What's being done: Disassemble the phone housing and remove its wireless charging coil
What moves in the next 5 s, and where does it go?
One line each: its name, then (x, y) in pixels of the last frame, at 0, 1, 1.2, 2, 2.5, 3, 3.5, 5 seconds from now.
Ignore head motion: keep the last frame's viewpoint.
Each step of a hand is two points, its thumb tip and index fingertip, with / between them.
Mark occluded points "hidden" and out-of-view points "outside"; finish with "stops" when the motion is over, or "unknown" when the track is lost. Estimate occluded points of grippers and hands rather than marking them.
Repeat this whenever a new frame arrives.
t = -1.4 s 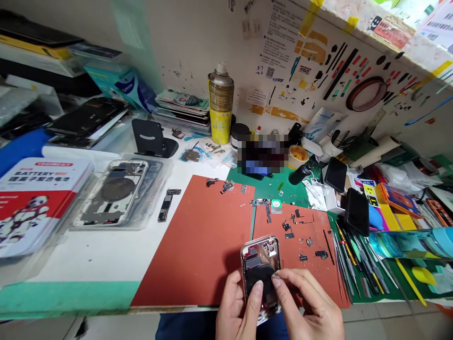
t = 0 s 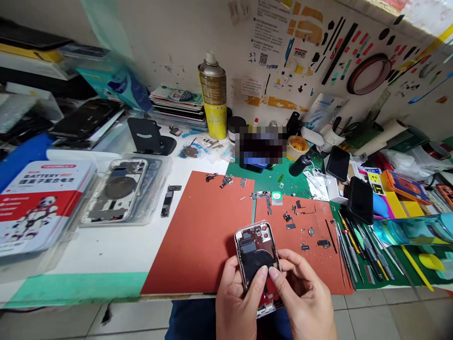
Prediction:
open phone housing with black charging coil: (259, 267) (260, 265) (263, 266) (262, 272) (263, 268) (262, 258) (266, 259) (270, 265)
left hand: (262, 263)/(252, 256) (255, 267)/(251, 249) (256, 270)/(252, 251) (257, 258)/(258, 243) (257, 254)/(262, 239) (268, 256)/(264, 239) (269, 262)/(268, 239) (263, 249)/(266, 237)
right hand: (274, 272)/(276, 256) (275, 272)/(282, 248) (277, 269)/(282, 248) (274, 267)/(277, 255) (272, 260)/(277, 248) (275, 263)/(279, 243) (281, 263)/(286, 246) (280, 266)/(292, 250)

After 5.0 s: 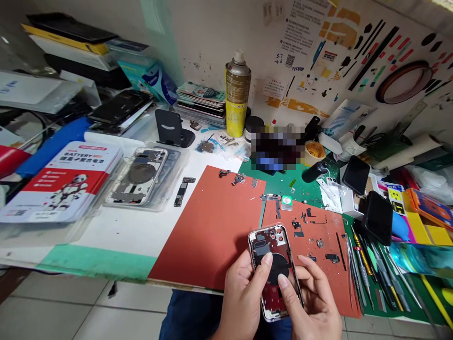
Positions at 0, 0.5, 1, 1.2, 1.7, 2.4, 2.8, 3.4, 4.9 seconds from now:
open phone housing with black charging coil: (275, 271) (280, 273) (281, 271) (281, 268) (284, 267) (285, 267) (290, 263) (290, 264) (261, 266)
left hand: (270, 253)/(273, 241) (275, 259)/(281, 247) (279, 259)/(283, 243) (277, 257)/(282, 240) (282, 288)/(288, 243) (282, 262)/(288, 240) (282, 264)/(281, 235) (282, 259)/(281, 239) (252, 267)/(253, 245)
right hand: (286, 274)/(299, 259) (286, 264)/(287, 256) (286, 256)/(288, 253) (287, 258)/(289, 250) (279, 267)/(291, 249) (283, 277)/(295, 251) (293, 274)/(305, 253) (289, 277)/(305, 255) unknown

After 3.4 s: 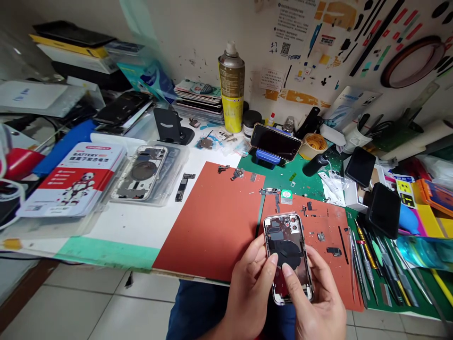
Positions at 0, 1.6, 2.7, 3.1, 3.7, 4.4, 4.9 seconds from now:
open phone housing with black charging coil: (287, 257) (258, 258) (258, 257) (259, 258) (258, 253) stops
left hand: (278, 251)/(278, 232) (248, 259)/(251, 238) (251, 265)/(241, 246) (252, 264)/(243, 244) (254, 264)/(243, 245) (253, 266)/(247, 246) (254, 265)/(248, 245)

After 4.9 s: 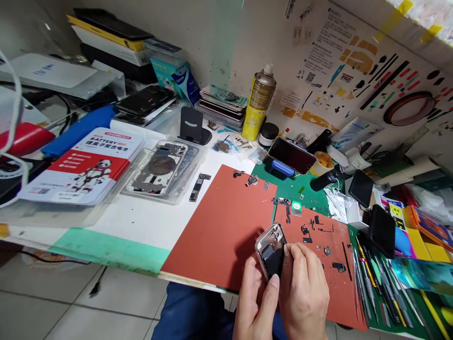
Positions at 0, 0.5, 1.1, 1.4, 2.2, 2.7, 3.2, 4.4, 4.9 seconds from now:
open phone housing with black charging coil: (273, 259) (271, 258) (258, 258) (248, 260) (244, 258) (243, 257) (238, 257) (242, 259) (241, 259)
left hand: (269, 274)/(257, 254) (268, 271)/(259, 249) (211, 287)/(209, 256) (219, 287)/(229, 236) (237, 236)/(242, 240) (238, 235)/(242, 237) (229, 233)/(237, 239) (230, 233)/(232, 240) (230, 232)/(232, 241)
right hand: (288, 257)/(287, 246) (289, 254)/(287, 245) (281, 247)/(272, 244) (270, 241)/(263, 248) (261, 247)/(256, 245) (255, 241)/(248, 235) (255, 242)/(247, 239) (252, 236)/(250, 236) (255, 239)/(249, 236)

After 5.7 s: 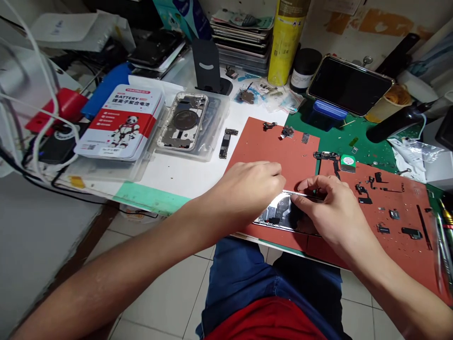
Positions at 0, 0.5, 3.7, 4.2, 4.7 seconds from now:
open phone housing with black charging coil: (287, 212) (289, 213) hidden (279, 205) (289, 208)
right hand: (298, 191)/(299, 195) (293, 189)/(296, 187) outside/(452, 255) outside unknown

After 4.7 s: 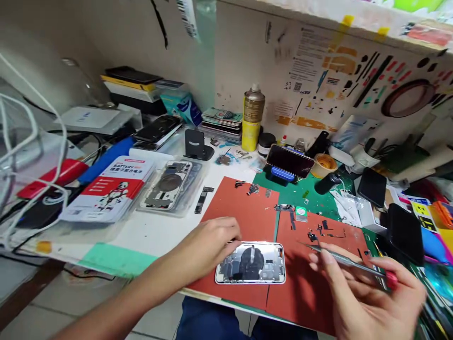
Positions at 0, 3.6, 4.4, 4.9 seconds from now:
open phone housing with black charging coil: (251, 263) (238, 263) (238, 263) (249, 264)
left hand: (240, 236)/(237, 250) (220, 268)/(219, 272) (221, 274)/(218, 265) (229, 287)/(238, 254)

